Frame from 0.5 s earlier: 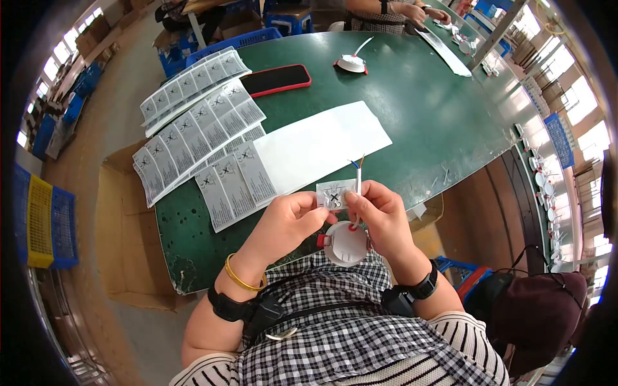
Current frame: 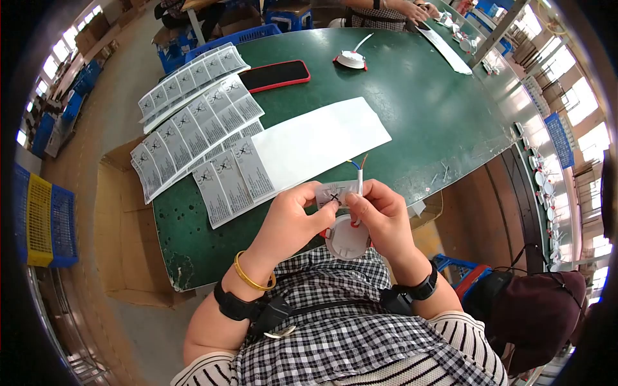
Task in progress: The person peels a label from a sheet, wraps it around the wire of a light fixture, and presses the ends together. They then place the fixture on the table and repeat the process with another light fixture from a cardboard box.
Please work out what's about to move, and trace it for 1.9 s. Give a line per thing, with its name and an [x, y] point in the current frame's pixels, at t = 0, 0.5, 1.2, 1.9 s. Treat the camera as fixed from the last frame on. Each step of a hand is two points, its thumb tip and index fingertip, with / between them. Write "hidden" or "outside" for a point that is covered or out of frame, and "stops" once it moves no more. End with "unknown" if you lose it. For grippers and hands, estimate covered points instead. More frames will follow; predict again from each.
round white light fixture with red clips and wire: [347, 238] [348, 243] [350, 246] [356, 249]
silver printed label: [336, 194] [339, 196] [344, 206] [348, 201]
left hand: [329, 208]/[334, 205] [327, 188]/[324, 196] [330, 195]/[325, 210] [325, 206]/[324, 226]
right hand: [352, 196]/[351, 203] [355, 196]/[353, 205] [364, 198]/[357, 206] [371, 198]/[362, 206]

